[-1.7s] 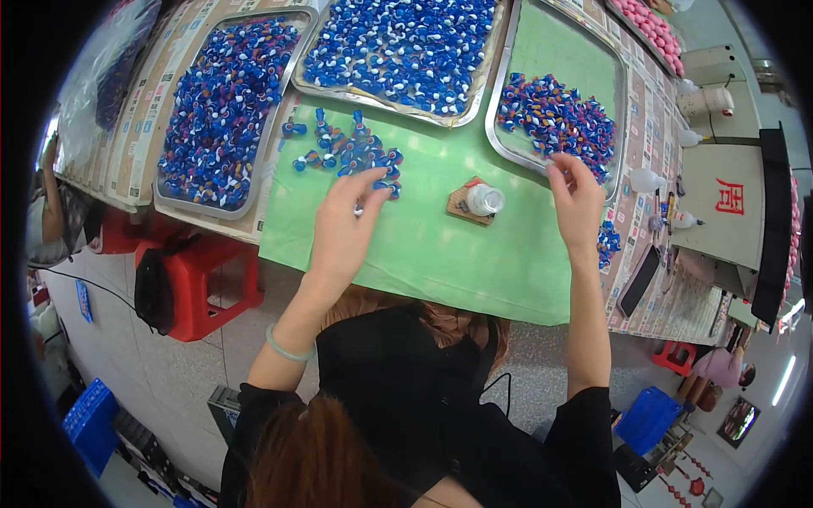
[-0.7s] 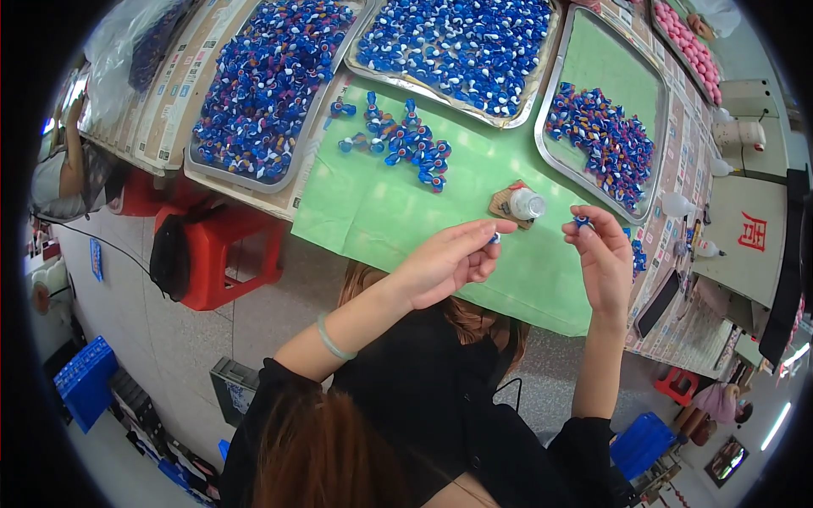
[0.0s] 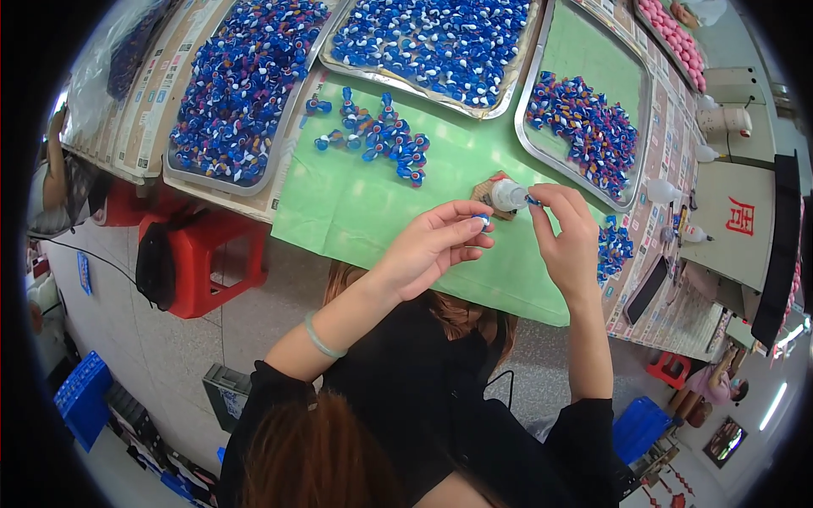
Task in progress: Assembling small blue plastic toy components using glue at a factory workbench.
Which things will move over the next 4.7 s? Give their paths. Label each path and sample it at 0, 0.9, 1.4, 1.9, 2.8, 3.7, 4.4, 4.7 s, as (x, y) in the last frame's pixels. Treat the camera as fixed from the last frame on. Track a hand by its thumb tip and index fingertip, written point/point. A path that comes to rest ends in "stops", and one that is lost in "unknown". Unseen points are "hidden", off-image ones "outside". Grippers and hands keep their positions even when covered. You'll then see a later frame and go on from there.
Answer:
blue and red toy piece: (533, 201) (510, 243) (525, 253) hidden hidden hidden hidden hidden
blue and white toy piece: (483, 222) (496, 241) (514, 246) hidden hidden hidden hidden hidden
blue and red toy piece: hidden hidden hidden (535, 121) (553, 205) (535, 220) (512, 242) (511, 250)
blue and white toy piece: hidden (449, 245) (409, 214) (376, 188) (467, 220) (493, 220) (497, 241) (500, 244)
left hand: (474, 222)/(489, 211) (490, 248)/(500, 232) (498, 243)/(513, 233) (413, 185)/(413, 173) (462, 211)/(478, 203) (486, 222)/(496, 209) (491, 249)/(499, 235) (492, 247)/(508, 230)
right hand: (539, 208)/(539, 195) (512, 255)/(514, 239) (510, 260)/(545, 222) (544, 131)/(549, 119) (562, 209)/(551, 194) (544, 225)/(537, 205) (514, 252)/(516, 238) (500, 263)/(529, 220)

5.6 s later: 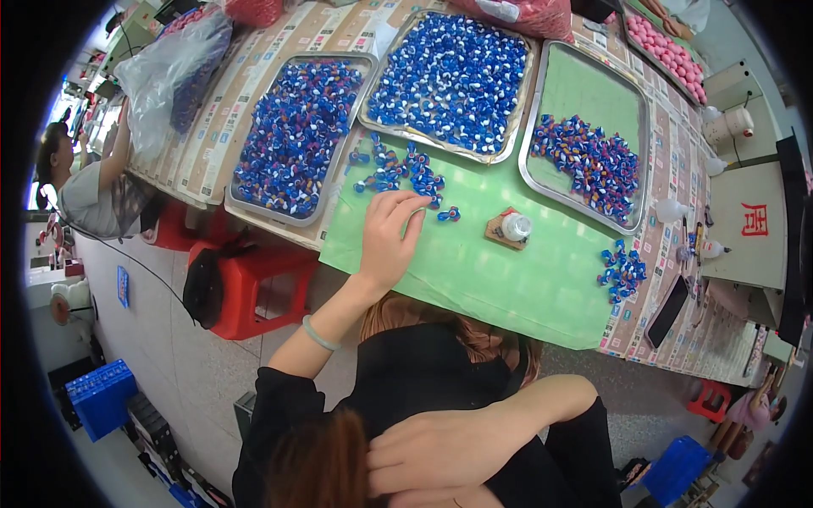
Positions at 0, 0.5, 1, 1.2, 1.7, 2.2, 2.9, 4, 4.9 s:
handful of blue and white pieces: hidden hidden hidden hidden hidden (485, 81) (461, 88) (447, 114) (446, 238)
blue and red toy piece: hidden hidden hidden hidden hidden hidden hidden (597, 187) (576, 236)
left hand: (422, 215)/(428, 202) (440, 232)/(446, 226) (459, 184)/(465, 177) (455, 136)/(460, 129) (501, 117)/(503, 92) (498, 99)/(491, 92) (455, 66)/(471, 72) (438, 91)/(454, 87) (454, 206)/(475, 206)
right hand: outside/(395, 503) outside outside outside (476, 401)/(461, 389) (593, 239)/(584, 231) (581, 178)/(585, 176) (611, 191)/(606, 178) (581, 245)/(579, 223)

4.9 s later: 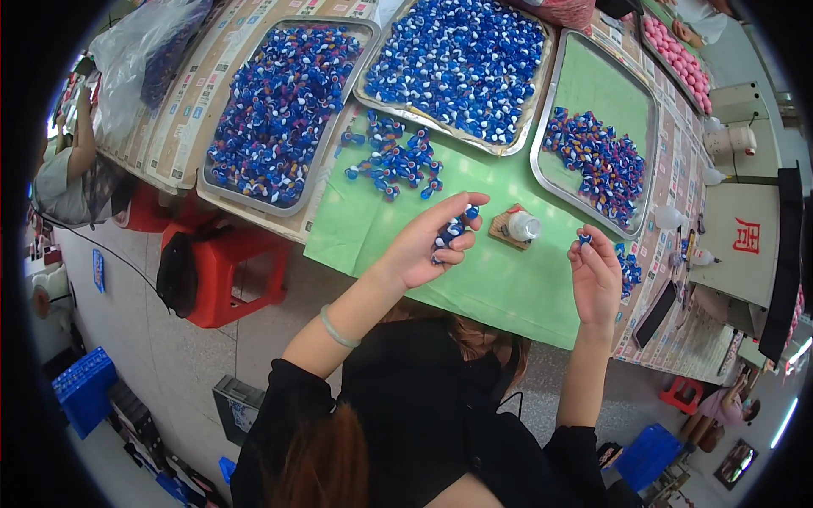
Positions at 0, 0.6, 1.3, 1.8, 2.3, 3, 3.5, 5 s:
handful of blue and white pieces: (450, 234) (461, 256) (457, 261) (466, 262) (477, 253) (480, 268) (449, 240) (457, 261)
blue and red toy piece: (584, 237) (549, 228) (544, 226) (545, 226) (538, 258) (530, 274) (495, 249) hidden
blue and white toy piece: (471, 212) (480, 237) (488, 235) (490, 237) (512, 252) (517, 269) (483, 240) hidden
left hand: (461, 198)/(482, 200) (479, 222)/(496, 227) (481, 226)/(495, 226) (481, 230)/(497, 234) (504, 250)/(510, 246) (511, 273)/(516, 263) (476, 247)/(481, 239) (477, 234)/(492, 230)
right hand: (589, 247)/(587, 225) (553, 239)/(556, 223) (549, 233)/(548, 221) (549, 236)/(551, 222) (539, 266)/(541, 246) (528, 283)/(534, 268) (544, 268)/(565, 242) (555, 235)/(555, 220)

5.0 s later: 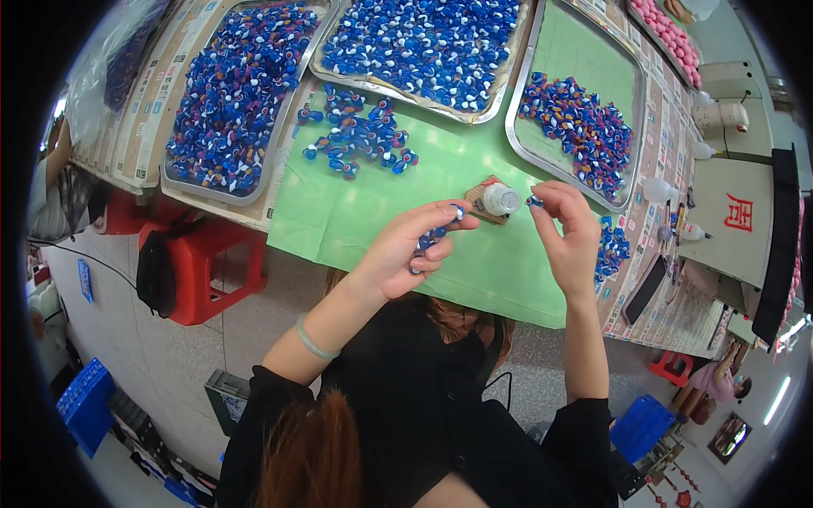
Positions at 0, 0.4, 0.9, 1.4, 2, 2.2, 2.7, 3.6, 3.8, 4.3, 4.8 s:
handful of blue and white pieces: (428, 241) (441, 247) (454, 236) (451, 256) (458, 268) (456, 259) (383, 228) (421, 243) (422, 244) (435, 252) (441, 236)
blue and red toy piece: (533, 202) (522, 203) (514, 232) (511, 255) (517, 271) (514, 268) hidden hidden hidden hidden hidden
blue and white toy piece: (457, 212) (473, 217) (496, 231) (496, 252) (506, 266) (503, 263) hidden hidden hidden hidden hidden
blue and red toy piece: hidden hidden hidden hidden hidden hidden hidden (550, 204) (531, 200) (530, 202) (505, 230)
blue and white toy piece: hidden hidden hidden hidden hidden hidden hidden (447, 208) (450, 213) (469, 221) (487, 231)
left hand: (450, 211)/(467, 206) (463, 218)/(477, 213) (488, 235)/(497, 228) (492, 260)/(499, 243) (495, 268)/(513, 260) (483, 256)/(498, 248) (401, 194)/(415, 173) (437, 195)/(458, 205) (438, 200)/(458, 203) (459, 218)/(474, 213) (483, 238)/(490, 229)
right hand: (536, 210)/(537, 193) (529, 213)/(528, 197) (517, 242)/(514, 222) (509, 265)/(515, 252) (497, 282)/(538, 239) (501, 275)/(541, 234) (557, 130)/(563, 108) (556, 213)/(552, 192) (538, 211)/(538, 193) (533, 212)/(535, 195) (508, 241)/(506, 222)

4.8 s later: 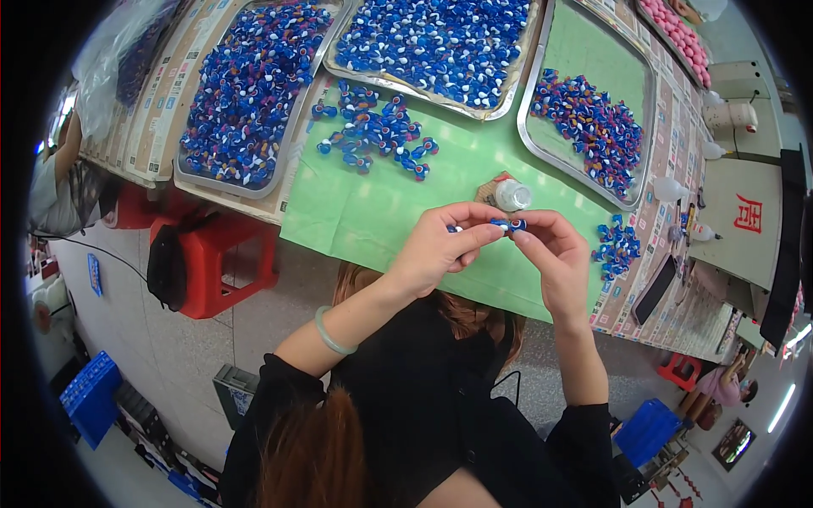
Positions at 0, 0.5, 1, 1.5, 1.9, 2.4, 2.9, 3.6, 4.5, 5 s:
handful of blue and white pieces: (453, 230) (456, 240) (459, 243) (392, 223) (433, 246) (443, 250) (453, 254) hidden hidden (384, 196)
blue and red toy piece: (517, 225) (520, 239) (521, 250) hidden hidden hidden hidden hidden hidden hidden
blue and white toy piece: (499, 226) (504, 237) (510, 244) hidden hidden hidden hidden hidden hidden hidden
blue and red toy piece: hidden hidden hidden hidden (585, 138) (568, 219) (539, 197) (526, 223) (525, 249) (430, 181)
blue and white toy piece: hidden hidden hidden hidden (461, 205) (443, 200) (484, 215) (504, 223) (514, 242) (418, 175)
left hand: (495, 233)/(502, 224) (500, 245)/(508, 230) (493, 246)/(504, 243) (409, 188)/(422, 174) (461, 215)/(479, 196) (451, 214)/(458, 192) (479, 220)/(493, 203) (497, 226)/(505, 215) (506, 245)/(518, 234) (412, 186)/(411, 174)
right hand: (520, 236)/(518, 217) (520, 252)/(525, 233) (518, 257)/(544, 220) (563, 131)/(569, 121) (593, 148)/(594, 140) (580, 218)/(572, 200) (543, 208)/(546, 192) (530, 234)/(527, 211) (514, 260)/(530, 234) (586, 174)/(589, 168)

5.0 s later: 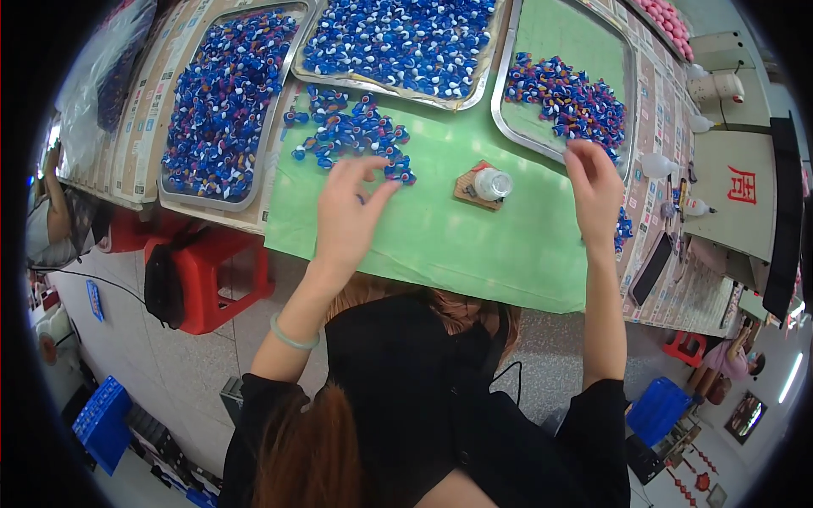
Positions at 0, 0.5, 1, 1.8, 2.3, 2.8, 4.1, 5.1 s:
handful of blue and white pieces: (361, 198) (411, 222) (427, 229) (437, 221) (438, 237) (447, 239) (420, 220) (415, 239)
blue and red toy piece: hidden hidden (517, 184) (495, 209) (496, 229) (500, 245) (397, 182) (397, 182)
blue and white toy piece: hidden (423, 209) (449, 207) (478, 214) (481, 229) (488, 240) (385, 175) (385, 175)
blue and red toy piece: hidden hidden hidden hidden hidden hidden (561, 114) (514, 184)
left hand: (389, 185)/(386, 173) (410, 185)/(437, 187) (441, 201)/(459, 189) (467, 215)/(480, 203) (478, 237)/(486, 220) (477, 236)/(495, 225) (425, 178)/(455, 184) (430, 201)/(453, 195)
right hand: (567, 156)/(570, 149) (561, 118)/(563, 106) (526, 192)/(526, 178) (507, 216)/(499, 199) (500, 241)/(501, 226) (494, 259)/(522, 211) (567, 119)/(564, 108) (519, 193)/(517, 175)

